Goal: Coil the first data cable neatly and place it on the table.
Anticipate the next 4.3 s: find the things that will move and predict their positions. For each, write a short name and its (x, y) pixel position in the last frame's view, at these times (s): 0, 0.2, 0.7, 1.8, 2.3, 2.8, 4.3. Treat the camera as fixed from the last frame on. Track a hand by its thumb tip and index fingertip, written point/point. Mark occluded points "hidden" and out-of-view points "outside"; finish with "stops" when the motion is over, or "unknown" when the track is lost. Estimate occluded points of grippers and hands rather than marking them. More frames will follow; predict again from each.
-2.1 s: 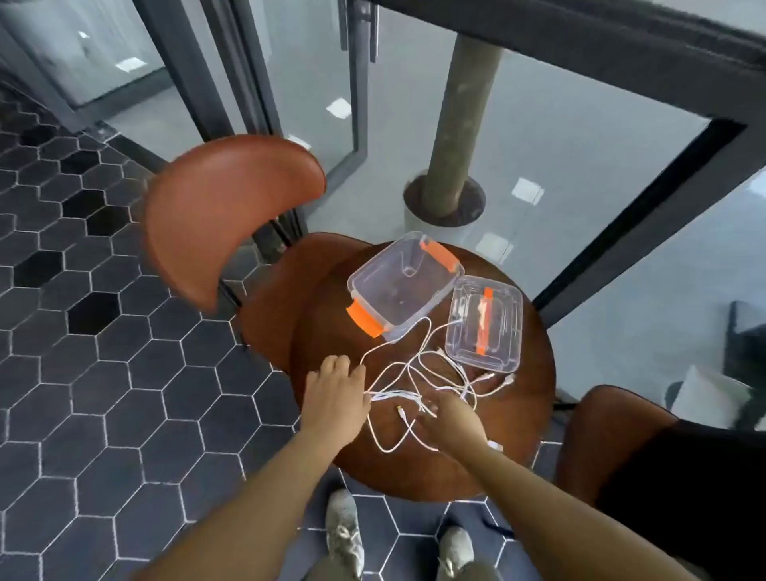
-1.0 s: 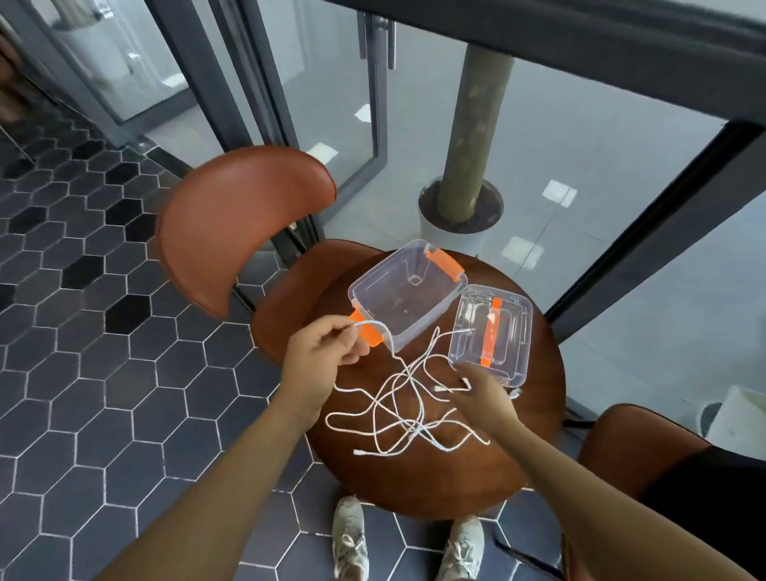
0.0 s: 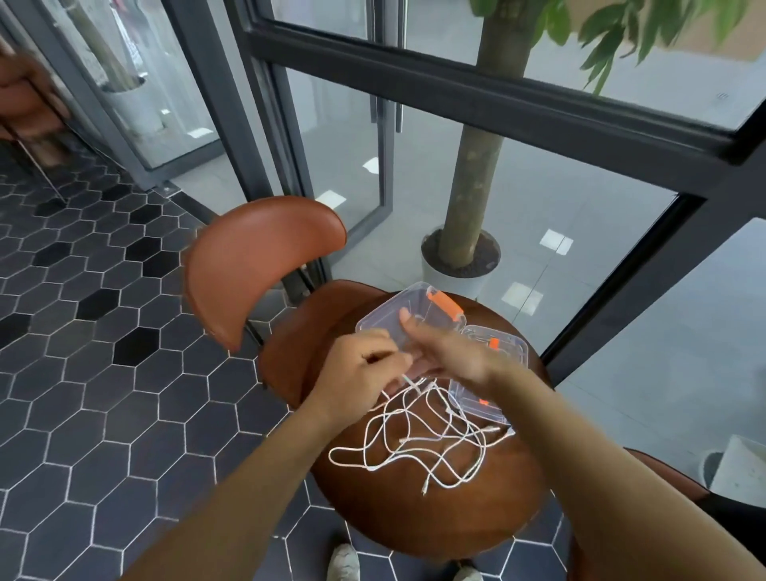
white data cable: (401, 374) (387, 373) (399, 361) (387, 352) (383, 319) (380, 342) (396, 344)
left hand: (408, 356)/(394, 385) (443, 419)/(416, 436) (324, 316)/(381, 343) (407, 327)/(424, 353) (379, 284)/(429, 292) (375, 280)/(420, 311) (398, 289)/(449, 315)
right hand: (406, 310)/(391, 368) (376, 345)/(379, 372) (411, 383)/(396, 396) (414, 281)/(419, 295) (387, 347)/(389, 369) (431, 362)/(449, 389) (405, 323)/(398, 307)

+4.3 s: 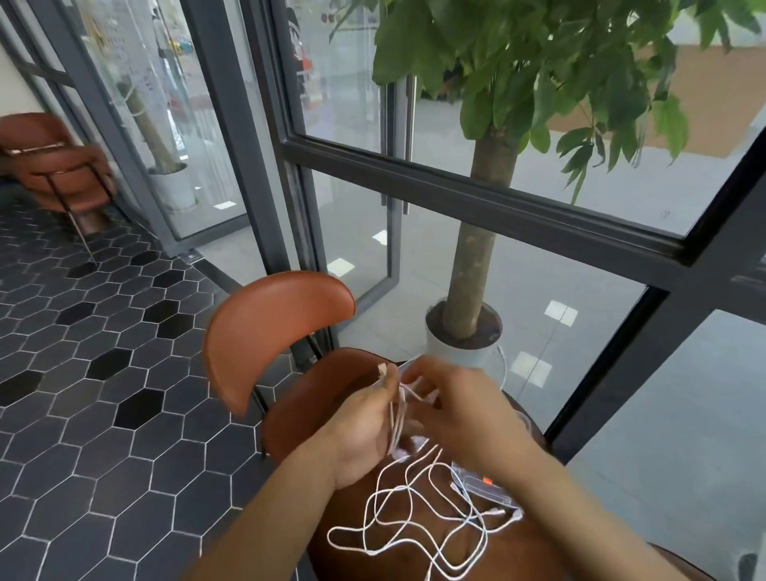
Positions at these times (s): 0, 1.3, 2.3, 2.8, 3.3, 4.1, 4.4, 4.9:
white data cable: (397, 417) (403, 389) (410, 399) (450, 379) (438, 375) (455, 393) (451, 401) (450, 408)
left hand: (400, 366)/(444, 391) (388, 337)/(436, 350) (434, 370)/(441, 401) (456, 347)/(437, 371) (421, 361)/(432, 378) (439, 376)/(457, 393) (440, 380)/(451, 406) (440, 387)/(439, 404)
right hand: (405, 397)/(399, 383) (422, 404)/(418, 403) (434, 390)/(418, 375) (470, 374)/(470, 356) (493, 383)/(470, 381) (463, 391)/(457, 381) (461, 413)/(461, 391) (457, 404)/(465, 382)

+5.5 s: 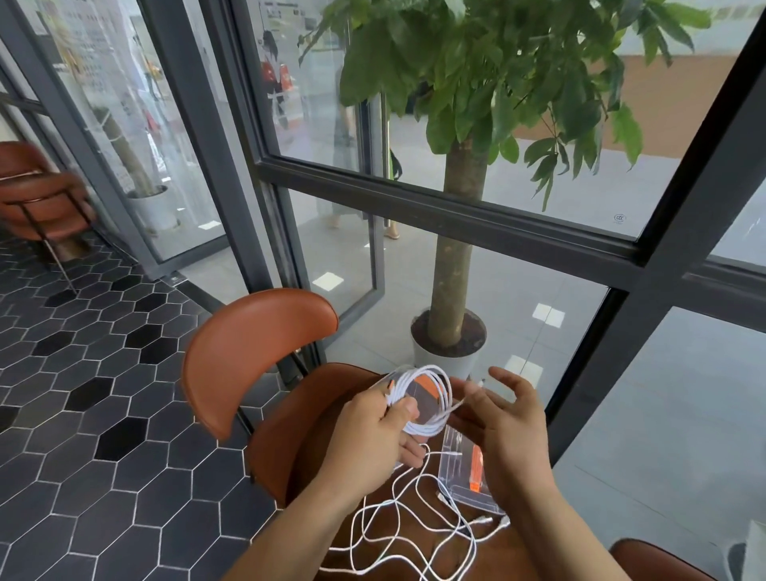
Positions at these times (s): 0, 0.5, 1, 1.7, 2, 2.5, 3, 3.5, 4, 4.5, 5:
white data cable: (421, 400) (424, 420) (422, 430) (422, 415) (417, 412) (416, 413) (406, 418) (396, 415) (396, 411) (392, 409) (396, 397)
left hand: (407, 396)/(417, 417) (415, 406)/(418, 432) (403, 431)/(395, 434) (409, 407)/(412, 364) (408, 407)/(396, 357) (408, 397)/(405, 349) (405, 411)/(389, 405) (385, 402)/(379, 372) (379, 388)/(378, 370) (365, 390)/(380, 383) (373, 384)/(386, 366)
right hand: (468, 382)/(481, 372) (438, 421)/(434, 414) (431, 430)/(431, 402) (432, 412)/(418, 399) (429, 407)/(417, 395) (423, 411)/(417, 400) (419, 412)/(414, 401) (412, 408)/(409, 395) (408, 416)/(411, 402) (413, 410)/(404, 384) (442, 400)/(433, 392)

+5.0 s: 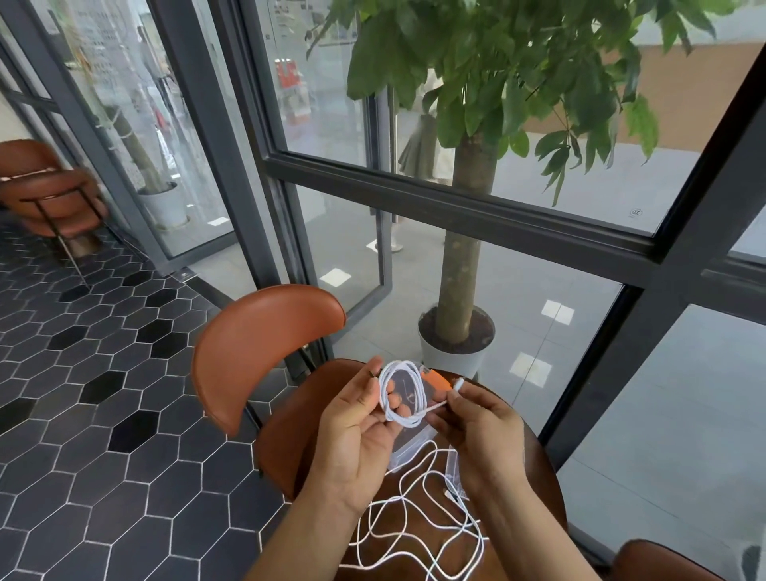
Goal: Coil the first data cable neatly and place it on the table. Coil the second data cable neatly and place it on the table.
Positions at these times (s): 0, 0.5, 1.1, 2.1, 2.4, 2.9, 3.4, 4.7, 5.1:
white data cable: (405, 394) (407, 415) (410, 420) (392, 449) (379, 458) (330, 497) (319, 491) stops
left hand: (381, 381)/(394, 363) (383, 391)/(404, 376) (387, 400)/(403, 387) (387, 452)/(390, 420) (360, 455)/(374, 431) (314, 500)/(312, 486) (303, 491)/(308, 478) (368, 565)/(365, 553) (361, 554)/(363, 570)
right hand: (451, 397)/(442, 390) (432, 394)/(419, 396) (421, 423)/(417, 392) (403, 449)/(402, 437) (395, 449)/(389, 447) (337, 485)/(337, 489) (333, 476)/(328, 477) (436, 537)/(426, 530) (472, 535)/(480, 529)

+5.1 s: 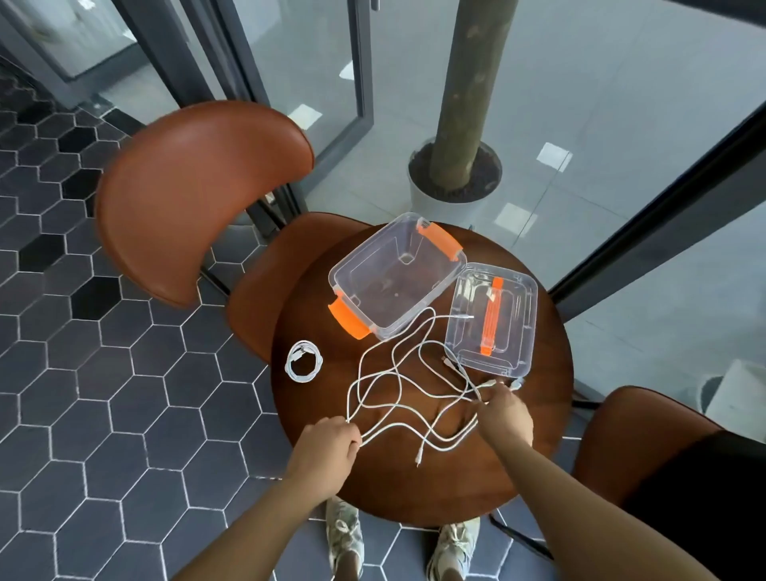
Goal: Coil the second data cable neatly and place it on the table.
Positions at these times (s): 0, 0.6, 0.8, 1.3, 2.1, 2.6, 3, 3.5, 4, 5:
white data cable: (425, 389) (426, 390) (424, 388) (449, 362) (455, 300) (399, 351) (400, 324) (386, 304) (383, 363) (393, 350)
left hand: (354, 433)/(357, 448) (348, 436)/(352, 450) (345, 433)/(348, 446) (361, 423)/(369, 419) (417, 246)/(453, 254) (361, 200)/(419, 246) (408, 291)/(433, 349) (309, 191)/(372, 225) (413, 355)/(426, 406) (434, 278)/(505, 368)
right hand: (476, 404)/(483, 396) (470, 407)/(459, 394) (464, 397)/(456, 395) (505, 330)/(502, 328) (507, 296)/(505, 301) (462, 348)/(470, 370) (423, 231)/(471, 272) (421, 377)/(438, 411) (392, 271)/(438, 290) (459, 270)/(439, 271)

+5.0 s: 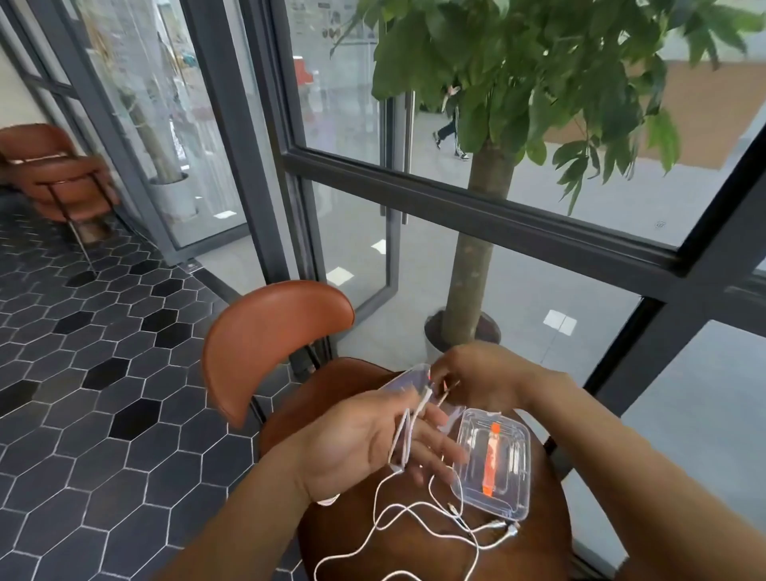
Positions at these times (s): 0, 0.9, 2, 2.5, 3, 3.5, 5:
white data cable: (407, 434) (393, 387) (410, 407) (429, 412) (436, 427) (462, 423) (479, 418)
left hand: (421, 384)/(450, 425) (379, 352)/(415, 345) (384, 343)/(447, 383) (436, 379)/(453, 380) (464, 394)/(466, 414) (492, 413)/(503, 432) (459, 402)/(467, 412)
right hand: (443, 395)/(433, 396) (425, 442)/(427, 439) (452, 446)/(440, 403) (448, 460)/(432, 453) (449, 415)/(447, 418) (478, 429)/(470, 410) (528, 409)/(516, 400)

